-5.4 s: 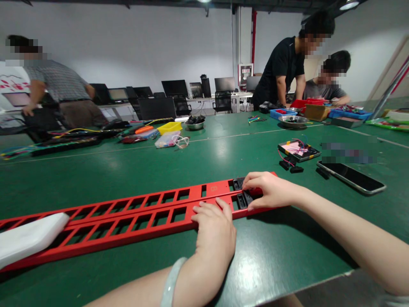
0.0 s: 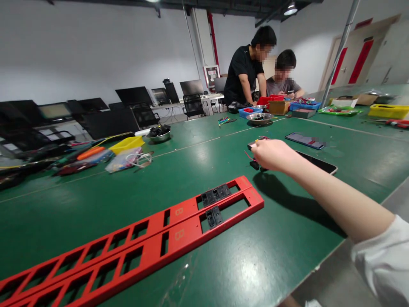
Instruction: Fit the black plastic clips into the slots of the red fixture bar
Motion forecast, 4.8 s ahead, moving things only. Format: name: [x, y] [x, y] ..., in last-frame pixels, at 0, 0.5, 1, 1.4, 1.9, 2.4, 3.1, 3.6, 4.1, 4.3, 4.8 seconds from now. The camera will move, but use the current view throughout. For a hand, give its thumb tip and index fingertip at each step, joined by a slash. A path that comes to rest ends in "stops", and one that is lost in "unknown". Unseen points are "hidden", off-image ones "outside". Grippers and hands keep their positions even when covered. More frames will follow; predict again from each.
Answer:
black plastic clip: hidden hidden [278, 169] [227, 208] [226, 209] [226, 211] [225, 215] stops
right hand: [257, 156]/[258, 157] [286, 172]/[284, 167] [281, 175]/[277, 172] [236, 221]/[224, 202] [230, 220]/[216, 199] [230, 220]/[216, 204] [228, 228]/[215, 207] [227, 229]/[215, 211] stops

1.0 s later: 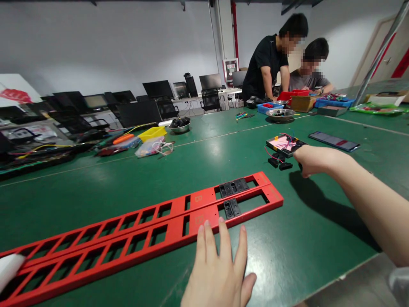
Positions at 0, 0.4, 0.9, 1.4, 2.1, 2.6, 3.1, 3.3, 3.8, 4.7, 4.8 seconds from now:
black plastic clip: [300, 166] [247, 198] [245, 199] [245, 201] [243, 204] stops
left hand: [255, 273]/[248, 228] [242, 273]/[251, 229] [249, 272]/[251, 229] [258, 276]/[250, 236] [257, 274]/[248, 236] [258, 273]/[250, 235] [257, 272]/[249, 234] [257, 273]/[249, 237] [260, 272]/[249, 235] stops
right hand: [303, 173]/[300, 169] [256, 211]/[243, 191] [250, 210]/[236, 188] [250, 210]/[235, 193] [246, 217]/[234, 195] [246, 218]/[234, 200] [247, 218]/[234, 199] [247, 217]/[233, 200] [246, 218]/[234, 199] [248, 208]/[248, 212] [248, 207]/[249, 212]

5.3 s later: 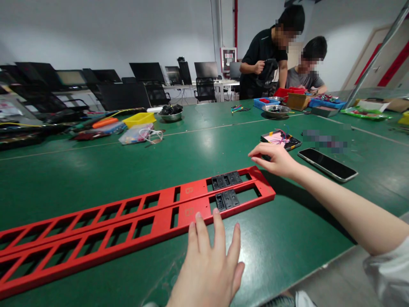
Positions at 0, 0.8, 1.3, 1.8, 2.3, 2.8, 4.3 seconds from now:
black plastic clip: hidden hidden [248, 162] [240, 185] [240, 195] [239, 189] [241, 197]
right hand: [255, 163]/[249, 162] [266, 161]/[257, 162] [251, 161]/[247, 154] [242, 198]/[231, 180] [243, 210]/[231, 192] [245, 195]/[232, 183] [244, 215]/[231, 191]

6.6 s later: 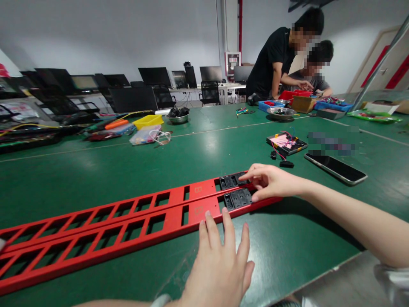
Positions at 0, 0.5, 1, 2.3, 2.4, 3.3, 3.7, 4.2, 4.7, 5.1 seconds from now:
black plastic clip: [286, 164] [285, 155] [284, 150] [287, 146] [291, 132] [255, 192] stops
right hand: [253, 197]/[242, 180] [280, 162]/[284, 160] [285, 153]/[278, 145] [285, 151]/[283, 147] [285, 141]/[283, 130] [261, 204]/[246, 188] [260, 205]/[245, 185] [261, 204]/[244, 184] [261, 204]/[246, 187] [261, 206]/[245, 188]

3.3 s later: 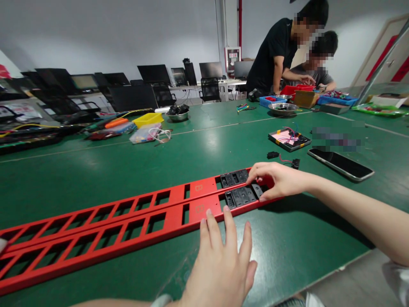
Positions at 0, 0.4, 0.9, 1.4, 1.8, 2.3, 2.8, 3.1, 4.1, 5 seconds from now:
right hand: [263, 203]/[248, 186] [262, 203]/[246, 183] [263, 202]/[245, 181] [263, 203]/[248, 185] [263, 204]/[247, 186] [263, 204]/[256, 188] [263, 205]/[257, 191] [263, 205]/[260, 197] [264, 207]/[263, 201] [270, 158]/[274, 155]

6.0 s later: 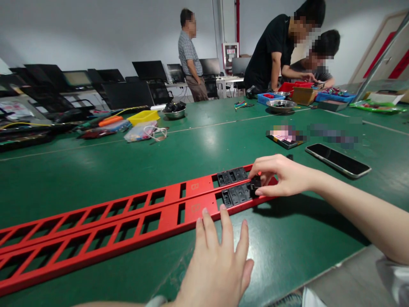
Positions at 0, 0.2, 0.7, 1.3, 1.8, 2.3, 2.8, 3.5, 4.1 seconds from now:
black plastic clip: [256, 182] [257, 164] [253, 169] [251, 172] stops
right hand: [260, 196]/[252, 184] [260, 176]/[251, 163] [255, 177]/[245, 164] [252, 179]/[242, 166] [254, 178]/[241, 166] [254, 178]/[243, 167] [254, 178]/[243, 170] stops

